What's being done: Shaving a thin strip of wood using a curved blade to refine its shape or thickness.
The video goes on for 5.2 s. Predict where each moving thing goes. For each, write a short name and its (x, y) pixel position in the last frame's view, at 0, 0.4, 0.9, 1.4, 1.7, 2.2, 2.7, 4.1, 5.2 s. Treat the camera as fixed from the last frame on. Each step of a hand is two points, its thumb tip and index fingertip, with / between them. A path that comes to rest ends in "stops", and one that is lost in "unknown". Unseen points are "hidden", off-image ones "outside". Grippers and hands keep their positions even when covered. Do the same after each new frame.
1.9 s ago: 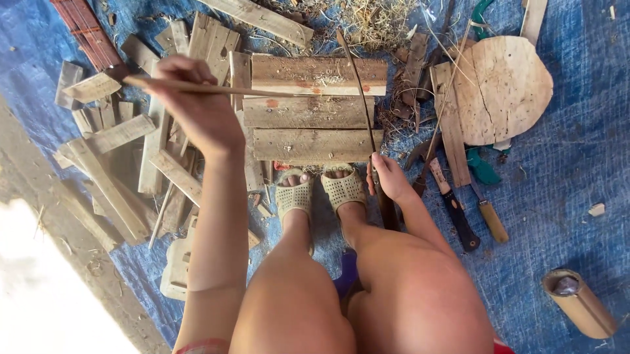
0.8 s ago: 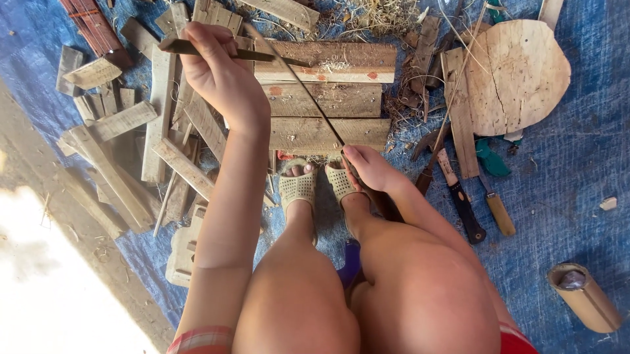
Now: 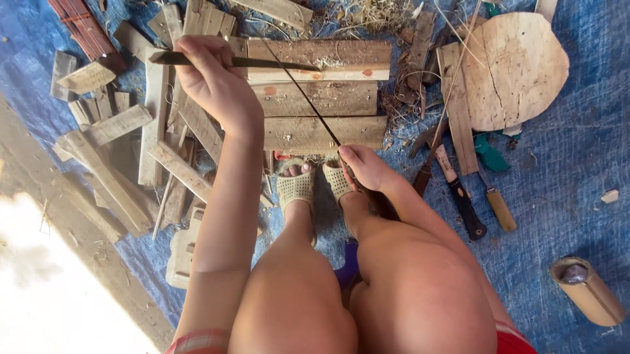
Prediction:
curved sickle blade with dark handle: (328, 129) (337, 126) (334, 128) (346, 129) (350, 128) (350, 136) (359, 150) (327, 132) (331, 136)
thin bamboo strip: (238, 62) (260, 60) (267, 66) (248, 46) (256, 57) (282, 81) (308, 116) (269, 74) (181, 104)
left hand: (184, 46)/(215, 51) (223, 41)/(252, 50) (227, 45)/(254, 60) (177, 41)/outside (226, 12)/outside outside/(265, 51) outside/(292, 27) outside/(233, 44) outside/(37, 149)
right hand: (342, 148)/(346, 169) (348, 145)/(353, 173) (346, 147)/(347, 172) (357, 149)/(354, 172) (362, 151)/(360, 172) (368, 158)/(368, 181) (385, 164)/(371, 199) (340, 149)/(342, 174) (343, 153)/(343, 172)

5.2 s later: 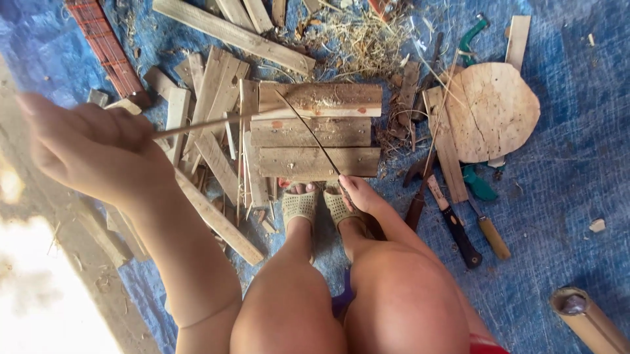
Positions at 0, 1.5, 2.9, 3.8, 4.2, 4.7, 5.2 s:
curved sickle blade with dark handle: (330, 160) (331, 163) (335, 160) (344, 157) (355, 153) stops
thin bamboo strip: (202, 125) (263, 99) (259, 95) (247, 101) (241, 104) (290, 94) (307, 86)
left hand: (20, 112)/(90, 159) (190, 78)/(235, 97) (186, 74)/(227, 97) unknown
right hand: (342, 175)/(343, 194) (348, 179)/(352, 204) (349, 178)/(353, 202) (355, 174)/(353, 192) (364, 171)/(360, 188) (366, 168)/(361, 188) (365, 168)/(359, 192)

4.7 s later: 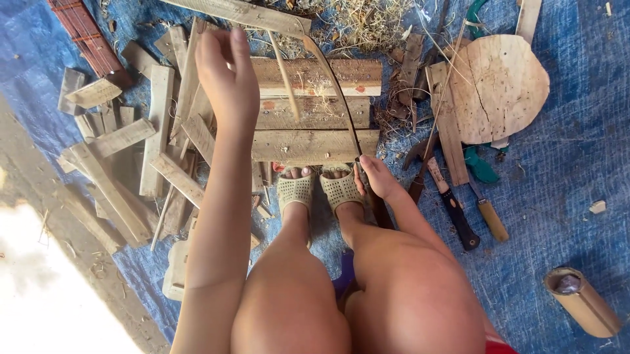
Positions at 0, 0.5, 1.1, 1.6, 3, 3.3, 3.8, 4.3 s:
curved sickle blade with dark handle: (354, 138) (352, 138) (350, 137) (344, 133) (332, 138) stops
thin bamboo strip: (283, 74) (301, 64) (297, 57) (220, 97) (218, 167) (219, 159) (223, 149) hidden
flat pale wood slat: (256, 169) (256, 169) (256, 169) (256, 169) (256, 169) (256, 169) (242, 147) (210, 145)
left hand: (239, 35)/(240, 47) (307, 110)/(298, 93) (322, 97)/(321, 94) (196, 138)/(185, 130) (211, 205)/(215, 207) (225, 187)/(216, 185) (252, 178)/(234, 180) (224, 171)/(215, 177)
right hand: (362, 155)/(356, 175) (361, 155)/(354, 180) (358, 154)/(353, 177) (354, 155)/(347, 176) (345, 165)/(349, 179) (340, 168)/(350, 173) (343, 167)/(348, 177) (341, 181)/(355, 166)

